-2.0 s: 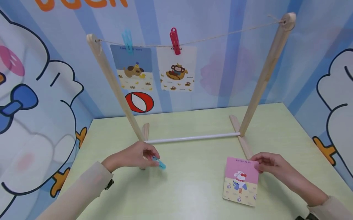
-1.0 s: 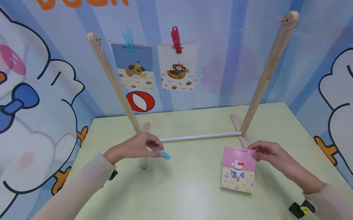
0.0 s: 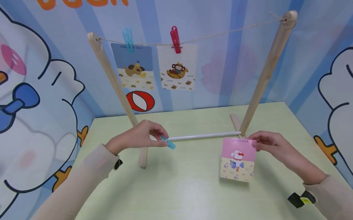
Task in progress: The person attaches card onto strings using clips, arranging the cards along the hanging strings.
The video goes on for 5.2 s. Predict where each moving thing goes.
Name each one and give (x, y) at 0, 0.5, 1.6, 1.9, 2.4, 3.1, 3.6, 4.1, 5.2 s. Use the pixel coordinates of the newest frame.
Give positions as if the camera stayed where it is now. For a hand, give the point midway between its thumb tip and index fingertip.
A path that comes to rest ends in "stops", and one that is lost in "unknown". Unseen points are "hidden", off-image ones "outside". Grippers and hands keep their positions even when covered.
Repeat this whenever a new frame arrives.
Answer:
pink and yellow cartoon card: (238, 159) (240, 154) (241, 140) (241, 137) (241, 132) (241, 124) (240, 117) (239, 113) (234, 101)
light blue clothespin: (169, 142) (171, 137) (173, 131) (177, 128) (180, 123) (185, 118) (186, 114) (186, 110) (190, 97)
left hand: (167, 140) (169, 136) (172, 130) (175, 127) (178, 123) (182, 118) (182, 114) (183, 111) (186, 100)
right hand: (244, 138) (247, 134) (248, 123) (249, 120) (250, 115) (250, 108) (251, 103) (250, 98) (246, 87)

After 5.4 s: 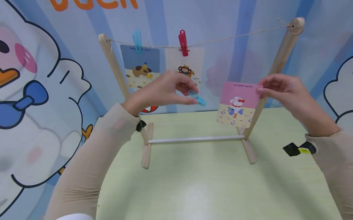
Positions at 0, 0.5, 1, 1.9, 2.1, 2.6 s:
pink and yellow cartoon card: (239, 105) (234, 100) (230, 91) (228, 80) (227, 79) (229, 74)
light blue clothespin: (198, 98) (200, 94) (204, 89) (205, 83) (206, 81) (208, 68)
left hand: (194, 100) (196, 96) (199, 91) (201, 84) (202, 82) (206, 68)
right hand: (251, 90) (247, 86) (245, 77) (242, 66) (241, 64) (243, 60)

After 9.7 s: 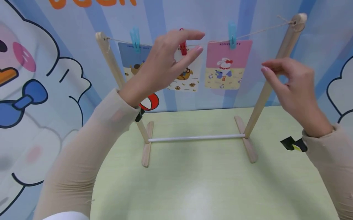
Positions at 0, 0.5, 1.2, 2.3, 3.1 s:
left hand: (200, 50) (189, 66) (169, 88) (151, 108) (136, 118)
right hand: (256, 71) (256, 81) (261, 93) (263, 105) (267, 116)

